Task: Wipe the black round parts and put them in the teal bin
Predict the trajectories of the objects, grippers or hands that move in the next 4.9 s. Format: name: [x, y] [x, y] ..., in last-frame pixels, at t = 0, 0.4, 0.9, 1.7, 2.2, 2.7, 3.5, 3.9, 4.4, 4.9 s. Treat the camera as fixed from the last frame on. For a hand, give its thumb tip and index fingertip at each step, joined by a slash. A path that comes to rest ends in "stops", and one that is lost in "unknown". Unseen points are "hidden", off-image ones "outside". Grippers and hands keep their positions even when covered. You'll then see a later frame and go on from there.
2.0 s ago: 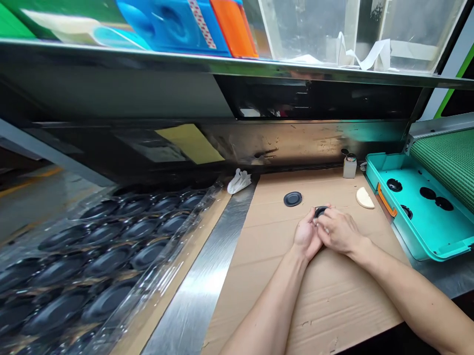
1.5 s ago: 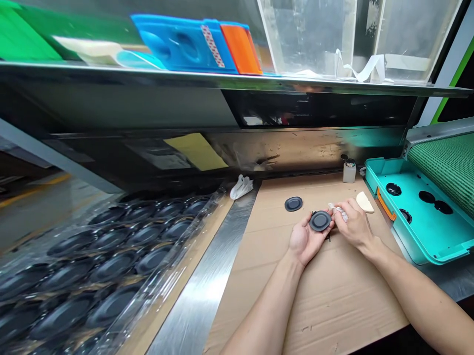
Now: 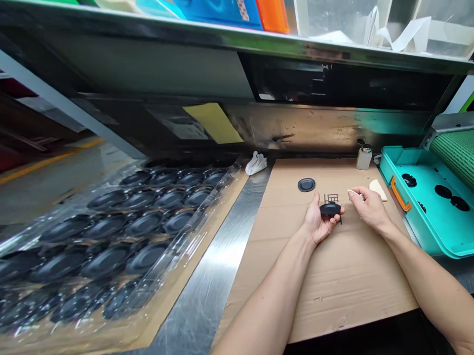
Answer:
black round part: [330, 209] [333, 209] [340, 219] [339, 224] [325, 207] [336, 201] [317, 229] [289, 252] [286, 252] [282, 252]
black round part: hidden hidden hidden hidden hidden hidden hidden outside [461, 169] [406, 178]
cream half-round sponge: [378, 189] [378, 189] [378, 189] [378, 189] [378, 189] [368, 189] [370, 188] [371, 191] [370, 187] [369, 183]
small white cloth: [351, 195] [340, 206] hidden hidden [370, 219] stops
left hand: [319, 193]/[338, 203] [319, 193]/[343, 204] [333, 193]/[348, 214] [337, 196]/[349, 221] [324, 195]/[339, 195] [352, 209]/[329, 177] [328, 237]/[322, 226] [309, 228]/[297, 214] unknown
right hand: [350, 192]/[349, 194] [342, 203]/[338, 206] [342, 209]/[342, 215] [343, 210]/[343, 216] [357, 192]/[358, 197] [367, 193]/[368, 187] [367, 192]/[368, 187] [366, 194]/[365, 191] unknown

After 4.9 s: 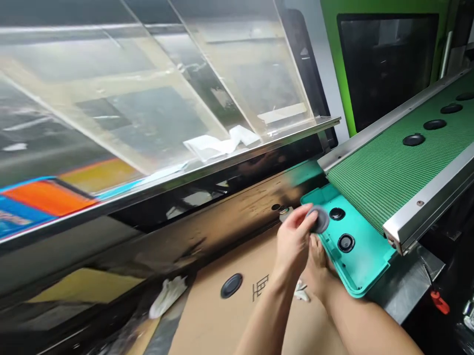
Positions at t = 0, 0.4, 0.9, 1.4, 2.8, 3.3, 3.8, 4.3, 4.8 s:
black round part: [318, 219] [270, 282] [268, 291] [262, 289] [275, 284] [266, 283] [263, 288] [270, 287] [253, 297]
cream half-round sponge: [280, 250] [271, 251] [239, 290] [236, 301] [256, 288] [251, 297] [274, 267] [247, 308] [276, 268]
left hand: [318, 213]/[312, 205] [260, 281]/[258, 277] [239, 292]/[249, 285] [237, 293]/[240, 290] [246, 287]/[260, 281] [235, 291]/[248, 285] [231, 297]/[249, 282] [242, 291]/[252, 285] [224, 300]/[251, 285]
right hand: [296, 253]/[294, 246] [276, 262]/[272, 247] [249, 308]/[242, 298] [251, 311]/[244, 297] [262, 290]/[262, 267] [263, 298]/[256, 279] [279, 268]/[279, 254] [256, 301]/[253, 296] [280, 264]/[285, 254]

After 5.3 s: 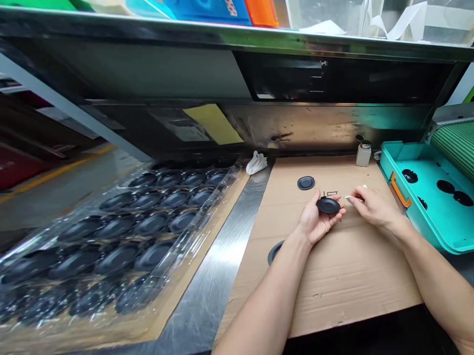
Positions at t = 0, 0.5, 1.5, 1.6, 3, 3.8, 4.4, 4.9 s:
black round part: [328, 205] [339, 217] [341, 219] [341, 218] [342, 222] [328, 208] [329, 205] [332, 204]
cream half-round sponge: [363, 188] [363, 188] [363, 188] [363, 188] [363, 188] [364, 190] [363, 194] [339, 194]
small white cloth: [350, 199] hidden hidden hidden hidden [368, 235] stops
left hand: [320, 192]/[339, 198] [334, 194]/[348, 216] [338, 196]/[350, 216] [339, 196]/[350, 217] [343, 196]/[355, 218] [326, 199]/[342, 203] [322, 199]/[338, 200] [325, 192]/[337, 192]
right hand: [351, 200]/[352, 204] [341, 206]/[342, 209] [343, 207]/[346, 213] [343, 208]/[347, 214] [348, 209]/[350, 217] [358, 194]/[363, 200] [364, 199]/[363, 191] [334, 210]/[333, 198]

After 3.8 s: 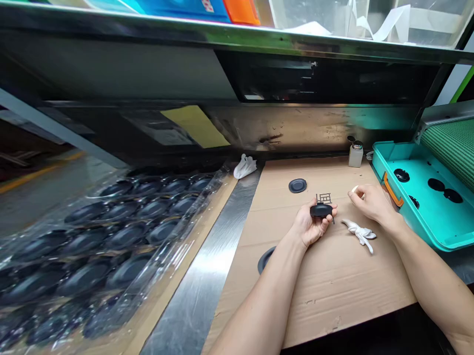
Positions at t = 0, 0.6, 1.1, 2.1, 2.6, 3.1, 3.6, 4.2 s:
black round part: [321, 210] [321, 208] [324, 206] [317, 202] [332, 215] [333, 221] [334, 217] [320, 208]
cream half-round sponge: [356, 191] [355, 194] [332, 196] [352, 189] stops
small white cloth: [361, 234] [361, 234] [361, 234] [353, 217] hidden hidden hidden [348, 207]
left hand: [318, 201]/[335, 205] [314, 201]/[330, 202] [317, 195]/[329, 194] [308, 197]/[325, 194] [328, 198]/[338, 206] [332, 200]/[345, 213] [331, 200]/[343, 211] [316, 200]/[333, 201]
right hand: [351, 195]/[356, 201] [357, 200]/[356, 191] [327, 212]/[326, 200] [344, 203]/[347, 209] [336, 204]/[335, 208] [338, 209]/[339, 214] [337, 209]/[336, 212] [346, 199]/[352, 212]

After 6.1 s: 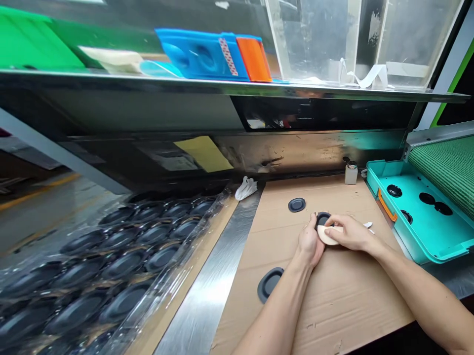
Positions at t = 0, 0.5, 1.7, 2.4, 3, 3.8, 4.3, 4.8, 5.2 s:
black round part: [323, 221] [326, 224] hidden [310, 253] [244, 276] hidden hidden [272, 282] [272, 282]
black round part: [407, 217] [407, 217] [407, 217] [407, 217] [407, 217] [407, 217] [413, 221] [374, 209] [323, 218]
cream half-round sponge: [328, 235] [347, 204] [357, 205] [358, 204] [356, 206] [351, 207] [352, 205] [353, 202] [353, 200]
left hand: [317, 212]/[328, 211] [318, 215]/[330, 212] [337, 222]/[336, 224] [321, 268]/[312, 237] [254, 281]/[244, 257] [302, 205]/[299, 194] [426, 228]/[417, 218] [374, 198]/[380, 195] [318, 211]/[327, 208]
right hand: [328, 227]/[326, 225] [350, 201]/[350, 197] [359, 204]/[359, 203] [358, 201]/[361, 199] [356, 204]/[359, 201] [353, 206]/[355, 207] unknown

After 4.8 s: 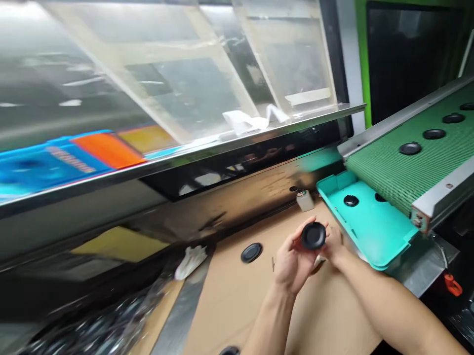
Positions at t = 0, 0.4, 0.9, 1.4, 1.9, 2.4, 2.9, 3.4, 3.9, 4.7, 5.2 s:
black round part: [313, 236] [272, 263] [276, 264] [273, 269] [276, 268] [278, 264] [281, 263] [285, 262] [279, 264] [276, 264] [270, 264]
cream half-round sponge: [297, 234] [290, 234] [262, 258] [257, 267] [261, 265] [258, 276] [263, 255] [266, 254] [278, 246] [261, 254] [261, 254]
small white cloth: [303, 266] [303, 266] [303, 266] [303, 266] [303, 266] [303, 266] [303, 266] [303, 266] [303, 266] [273, 269] [274, 260]
left hand: [306, 227]/[318, 217] [266, 257]/[276, 250] [265, 257]/[272, 250] [272, 255]/[280, 244] [273, 255]/[283, 246] [272, 255]/[279, 249] [273, 256]/[280, 250] [275, 256]/[282, 250] [268, 257]/[278, 251] [268, 256]/[277, 245] [262, 257]/[275, 252]

